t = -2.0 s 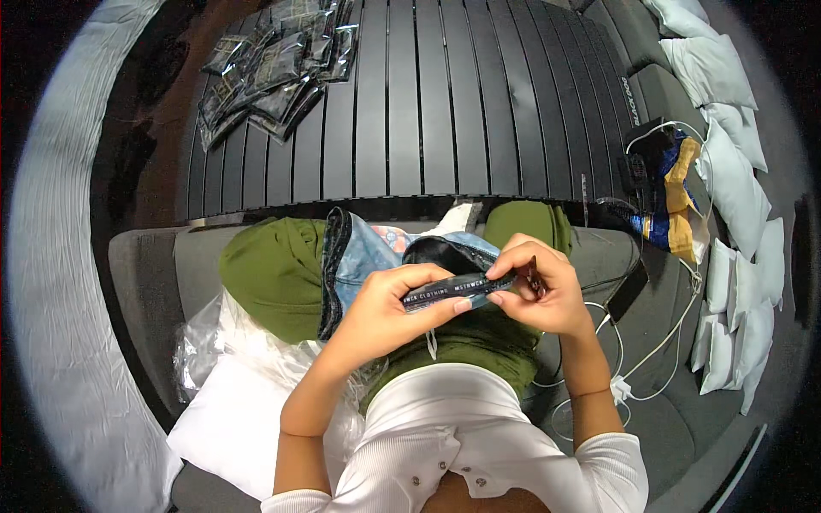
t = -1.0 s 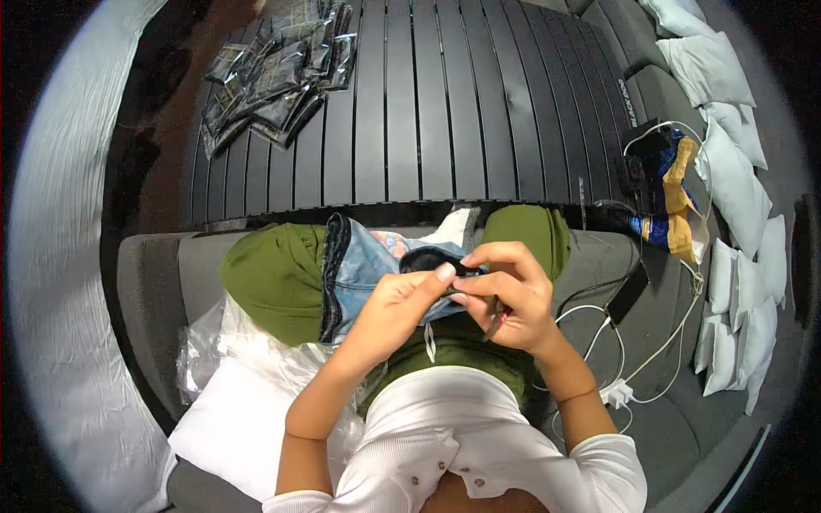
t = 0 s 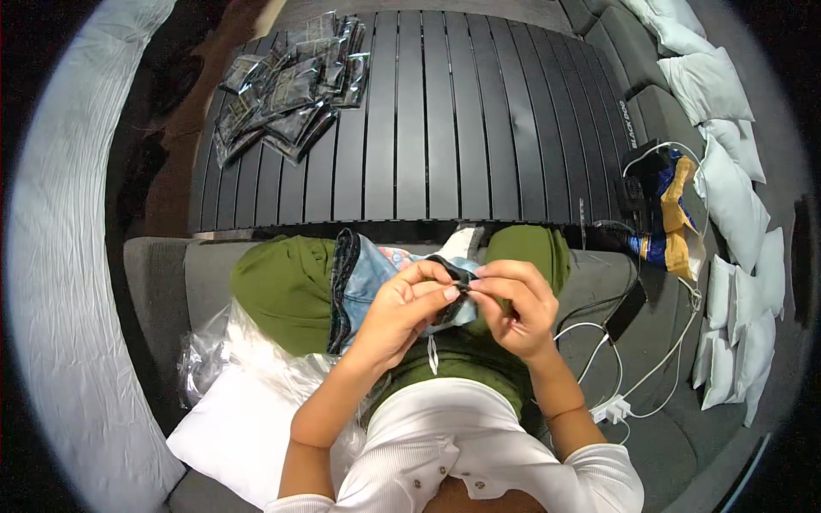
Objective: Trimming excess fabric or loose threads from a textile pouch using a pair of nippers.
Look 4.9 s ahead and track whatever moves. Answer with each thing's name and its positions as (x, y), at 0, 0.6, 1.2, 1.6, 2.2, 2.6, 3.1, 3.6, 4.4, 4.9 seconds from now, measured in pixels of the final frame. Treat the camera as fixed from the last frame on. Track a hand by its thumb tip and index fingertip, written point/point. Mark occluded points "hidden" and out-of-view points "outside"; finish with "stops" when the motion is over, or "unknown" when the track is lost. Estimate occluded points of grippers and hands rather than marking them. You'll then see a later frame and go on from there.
blue camouflage fabric pouch with black trim: (395, 271) (392, 278) (393, 269) (392, 269) (397, 269) (398, 275) (401, 280) (405, 285) (404, 268) (406, 268)
red-handled thread nippers: (511, 315) (494, 266) (513, 271) (506, 296) (547, 275) (542, 283) (511, 302) (527, 293) (502, 302) (490, 302)
left hand: (452, 290)/(448, 281) (447, 316)/(459, 296) (445, 299)/(440, 255) (445, 303)/(433, 246) (444, 300)/(447, 267) (446, 308)/(455, 279) (449, 314)/(451, 261) (455, 322)/(471, 289) (448, 287)/(454, 288) (453, 289)/(459, 289)
right hand: (474, 292)/(480, 282) (487, 289)/(461, 251) (473, 290)/(477, 275) (468, 289)/(472, 285) (520, 265)/(514, 267) (531, 284)/(523, 278) (470, 302)/(485, 281) (493, 279)/(495, 282) (478, 320)/(503, 298) (466, 314)/(499, 305)

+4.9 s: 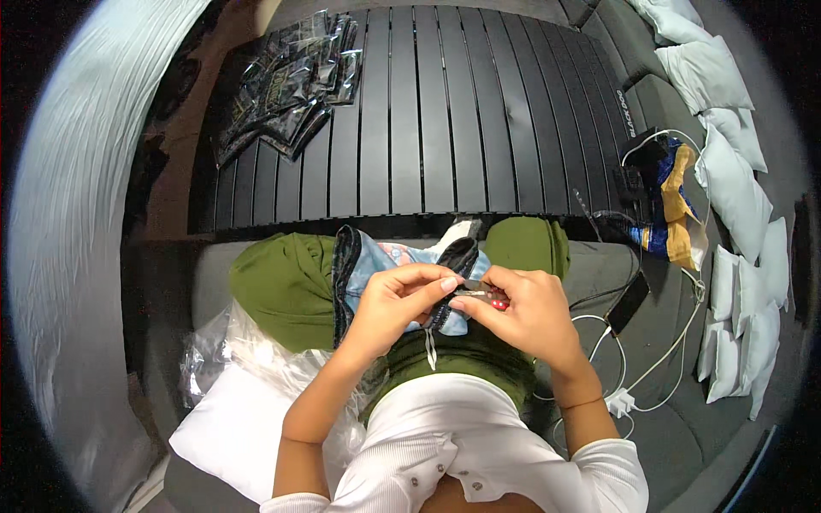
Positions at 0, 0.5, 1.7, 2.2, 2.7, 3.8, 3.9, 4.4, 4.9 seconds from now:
red-handled thread nippers: (486, 295) (480, 295) (509, 280) (483, 300) (478, 297) (518, 274) (520, 281) (490, 282) (492, 285)
left hand: (448, 282)/(454, 282) (461, 281)/(466, 280) (448, 289)/(450, 257) (456, 289)/(456, 261) (457, 288)/(450, 266) (443, 287)/(440, 270) (456, 294)/(450, 269) (439, 292)/(439, 267) (450, 286)/(447, 266)
right hand: (462, 307)/(496, 297) (462, 297)/(490, 298) (490, 292)/(499, 270) (470, 316)/(488, 298) (467, 311)/(488, 297) (506, 283)/(514, 272) (496, 288)/(507, 282) (458, 288)/(480, 270) (464, 290)/(483, 276)

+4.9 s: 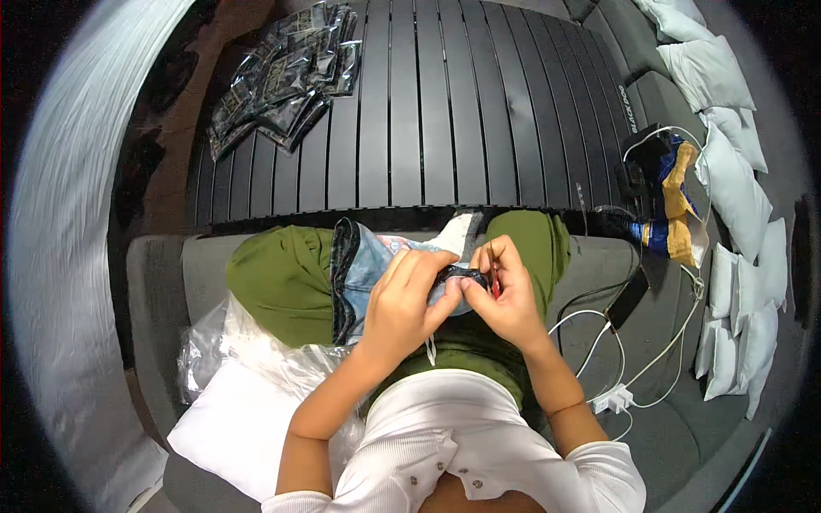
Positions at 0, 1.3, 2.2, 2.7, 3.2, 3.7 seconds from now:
blue camouflage fabric pouch with black trim: (389, 262) (403, 262) (398, 280) (442, 157) (543, 137) (440, 75)
red-handled thread nippers: (494, 280) (506, 263) (511, 177) (693, 35) hidden hidden
left hand: (452, 280)/(449, 260) (459, 276)/(457, 286) (397, 245)/(413, 217) (257, 136)/(198, 140) (187, 10)/(155, 33) unknown
right hand: (465, 284)/(485, 270) (482, 290)/(497, 267) (477, 221)/(457, 181) (652, 52)/(649, 44) unknown

